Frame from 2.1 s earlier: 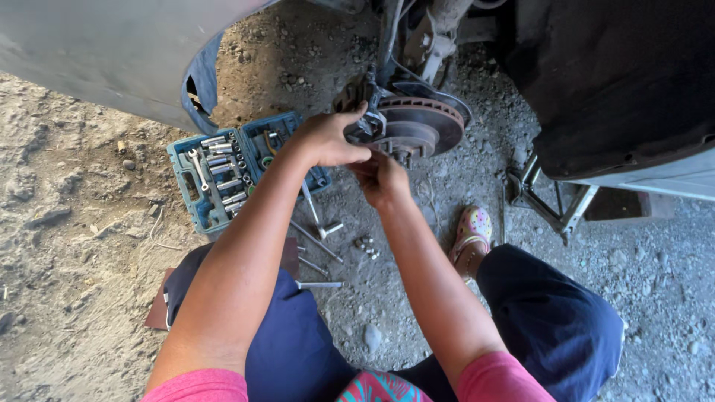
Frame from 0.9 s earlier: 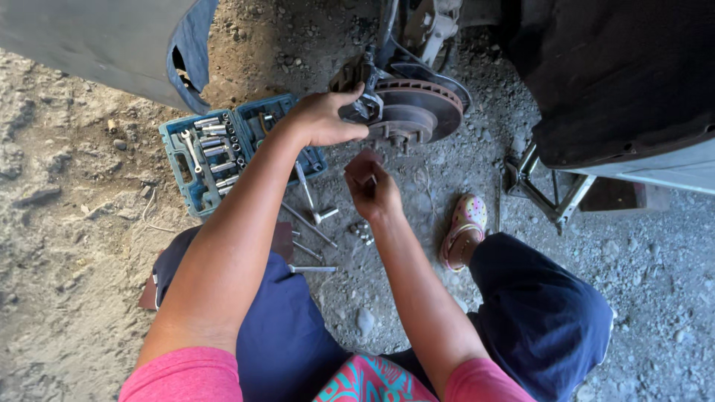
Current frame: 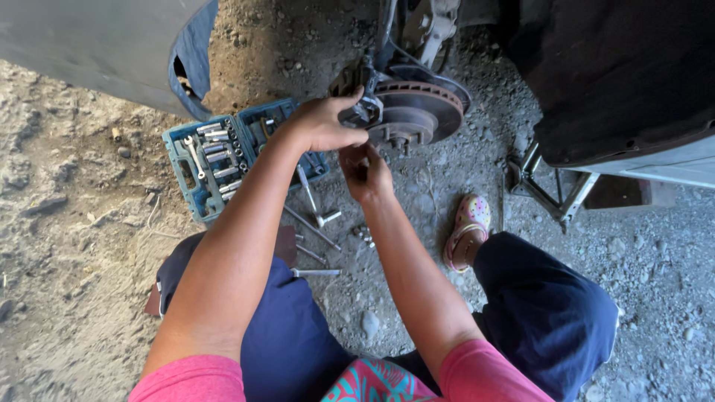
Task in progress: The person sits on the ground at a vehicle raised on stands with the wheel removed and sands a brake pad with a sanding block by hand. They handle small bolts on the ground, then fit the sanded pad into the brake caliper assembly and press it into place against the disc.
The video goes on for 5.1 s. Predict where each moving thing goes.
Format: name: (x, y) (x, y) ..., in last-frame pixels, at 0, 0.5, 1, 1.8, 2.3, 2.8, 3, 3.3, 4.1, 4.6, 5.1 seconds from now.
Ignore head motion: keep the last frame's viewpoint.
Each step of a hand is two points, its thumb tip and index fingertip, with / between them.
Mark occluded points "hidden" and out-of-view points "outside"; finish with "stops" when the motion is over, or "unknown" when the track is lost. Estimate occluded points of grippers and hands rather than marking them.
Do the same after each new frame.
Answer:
small reddish-brown sandpaper piece: (355, 160) (366, 154) (359, 155) (416, 118) (389, 119) (383, 142) (432, 114) (403, 118) (431, 128) (404, 130) (427, 162)
left hand: (361, 142)/(359, 89) (362, 143)/(359, 89) (361, 142)/(359, 87) (361, 142)/(358, 90) (362, 141)/(358, 85) (360, 145)/(358, 89) (364, 145)/(360, 89) (362, 146)/(358, 90) (361, 149)/(357, 88) (357, 150)/(354, 87) (347, 150)/(351, 88)
right hand: (364, 133)/(360, 138) (379, 135)/(371, 133) (366, 131)/(357, 132) (425, 124)/(424, 111) (396, 116)/(392, 111) (397, 135)/(391, 126) (432, 127)/(426, 111) (408, 137)/(399, 119) (437, 137)/(438, 126) (416, 140)/(416, 131) (432, 162)/(432, 150)

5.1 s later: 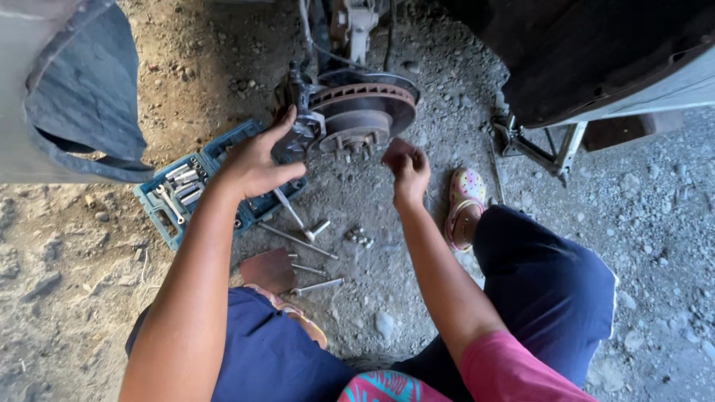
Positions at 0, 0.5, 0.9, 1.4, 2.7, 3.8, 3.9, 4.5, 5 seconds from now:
small reddish-brown sandpaper piece: (398, 154) (376, 122) (369, 125) (386, 130) (372, 130) (375, 134) (380, 125) (373, 132) (363, 167)
right hand: (403, 153)/(399, 141) (377, 145)/(376, 127) (367, 139)/(369, 121) (389, 136)/(386, 125) (377, 137)/(378, 125) (379, 145)/(373, 124) (385, 141)/(382, 124) (380, 146)/(378, 125) (366, 167)/(361, 154)

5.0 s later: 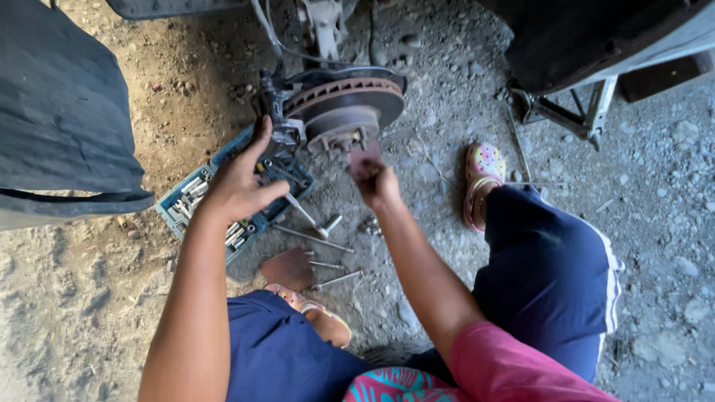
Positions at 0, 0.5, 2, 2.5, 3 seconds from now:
small reddish-brown sandpaper piece: (364, 160) (313, 144) (366, 128) (352, 160) (317, 163)
right hand: (367, 159)/(361, 147) (338, 151)/(322, 136) (378, 139)/(369, 121) (351, 152)/(345, 142) (321, 151)/(314, 139)

